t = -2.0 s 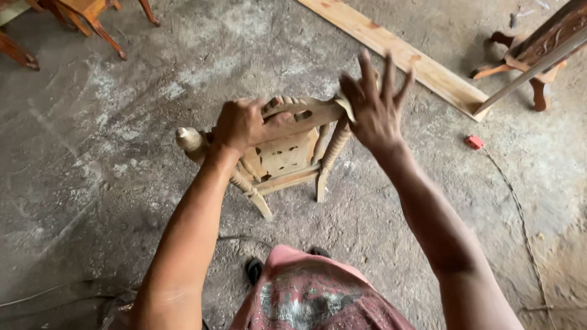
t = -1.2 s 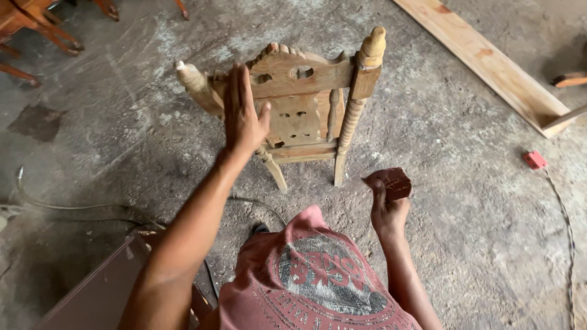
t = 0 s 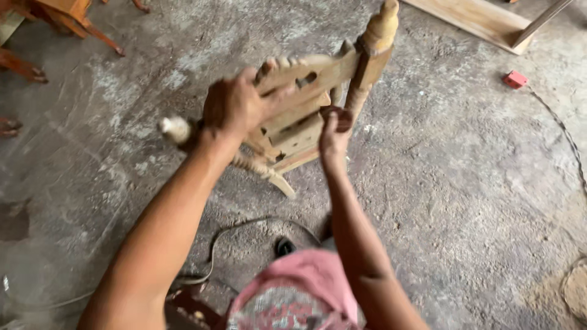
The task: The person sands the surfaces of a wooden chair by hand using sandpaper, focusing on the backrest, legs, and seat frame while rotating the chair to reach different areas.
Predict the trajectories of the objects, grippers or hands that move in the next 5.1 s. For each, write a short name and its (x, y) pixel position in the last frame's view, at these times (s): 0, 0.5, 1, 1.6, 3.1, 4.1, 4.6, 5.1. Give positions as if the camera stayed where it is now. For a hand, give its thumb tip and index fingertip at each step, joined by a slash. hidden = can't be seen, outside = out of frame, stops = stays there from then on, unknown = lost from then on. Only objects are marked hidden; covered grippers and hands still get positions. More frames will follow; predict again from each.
unfinished carved wooden chair: (295, 124) (292, 115) (292, 115) (296, 116) (296, 124) (299, 138) (286, 123) (293, 111)
reddish-brown sandpaper piece: (338, 117) (336, 122) (340, 126) (342, 123) (339, 121) (291, 100) (282, 47) (282, 29)
left hand: (289, 94)/(253, 78) (288, 89)/(254, 90) (288, 91)/(252, 87) (290, 90)/(254, 88) (288, 97)/(257, 88) (275, 135)/(259, 132) (256, 156)/(239, 127) (262, 137)/(248, 120)
right hand: (333, 119)/(330, 118) (331, 120)/(324, 121) (331, 123)/(333, 121) (335, 121)/(336, 117) (329, 117)/(327, 113) (284, 90)/(266, 81) (267, 43)/(260, 48) (276, 9)/(265, 15)

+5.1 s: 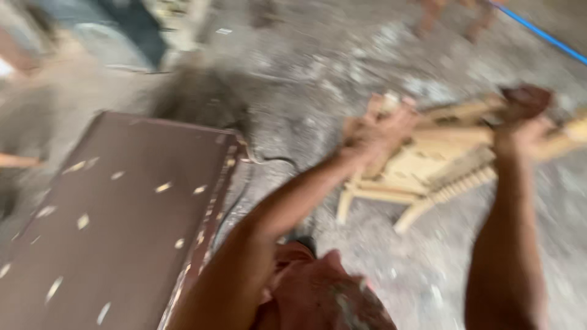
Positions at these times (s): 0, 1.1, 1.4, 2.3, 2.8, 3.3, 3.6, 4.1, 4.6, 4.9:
unfinished carved wooden chair: (422, 160) (404, 223) stops
reddish-brown sandpaper piece: (526, 101) hidden hidden outside outside outside outside outside hidden hidden
left hand: (400, 127)/(414, 108) (229, 83)/(220, 97) (247, 63)/(251, 59) (184, 11)/(177, 9) outside outside outside outside outside outside
right hand: (542, 92)/(529, 85) (385, 84)/(384, 81) (336, 52)/(337, 50) (222, 2)/(228, 1) outside outside outside outside outside outside

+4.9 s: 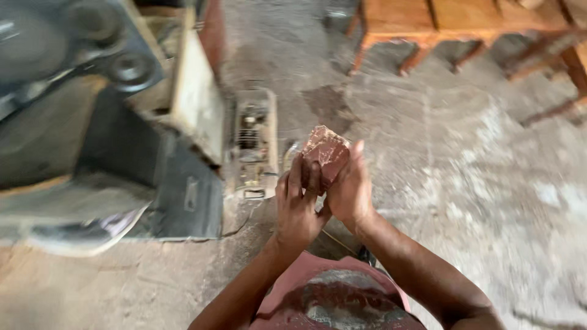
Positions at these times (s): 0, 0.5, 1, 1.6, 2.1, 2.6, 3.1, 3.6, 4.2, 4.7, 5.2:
worn reddish sandpaper piece with pale creases: (326, 154) (456, 243) (549, 281) outside outside outside outside outside hidden hidden hidden
left hand: (323, 194)/(313, 162) (441, 235)/(445, 232) (531, 261)/(532, 262) outside outside outside outside outside outside outside outside
right hand: (351, 148)/(323, 146) (459, 237)/(468, 234) (529, 271)/(526, 261) outside outside outside outside outside unknown

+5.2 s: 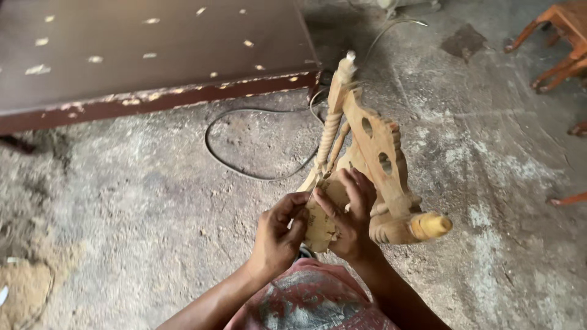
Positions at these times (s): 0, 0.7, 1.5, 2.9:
unfinished carved wooden chair: (362, 165) (362, 165) (351, 185) (342, 197)
worn reddish sandpaper piece with pale creases: (323, 215) (362, 123) (365, 159) hidden
left hand: (304, 211)/(314, 198) (318, 66)/(324, 60) (377, 64)/(364, 72) (212, 185)/(217, 179)
right hand: (305, 226)/(317, 189) (344, 116)/(365, 104) (364, 146)/(365, 144) (224, 241)/(227, 238)

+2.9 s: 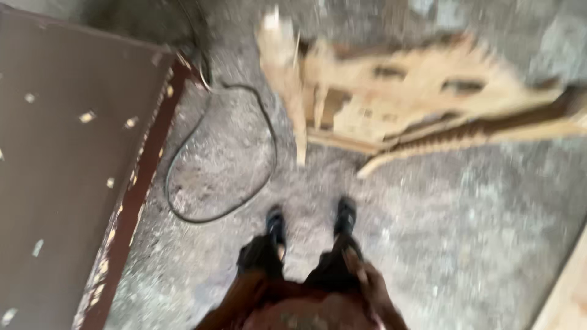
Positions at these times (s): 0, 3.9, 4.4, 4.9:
unfinished carved wooden chair: (376, 110) hidden (347, 136) (347, 136)
worn reddish sandpaper piece with pale creases: hidden (362, 134) (329, 145) (304, 157)
right hand: (359, 268)/(352, 261) (348, 134)/(344, 123) (329, 146)/(330, 140) (314, 155)/(310, 157)

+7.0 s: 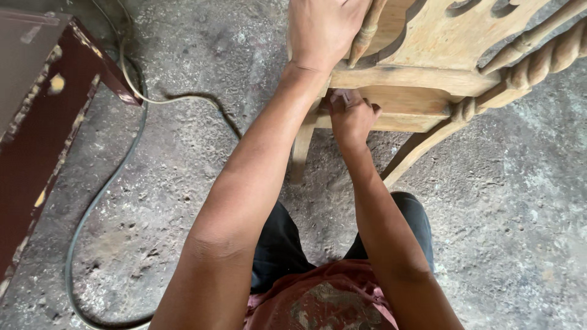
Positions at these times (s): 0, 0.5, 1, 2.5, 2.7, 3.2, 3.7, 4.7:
unfinished carved wooden chair: hidden hidden (426, 57) (392, 59) (395, 58) (400, 60) (400, 58) (427, 52)
worn reddish sandpaper piece with pale creases: (341, 97) (328, 97) (330, 107) (324, 102) (326, 109) (327, 106) (323, 108) (334, 115)
right hand: (334, 96)/(339, 96) (333, 122)/(325, 103) (333, 130)/(326, 98) (327, 121)/(320, 113) (331, 127)/(319, 106) (325, 128)/(322, 118) (328, 128)/(317, 109) (354, 142)/(326, 112)

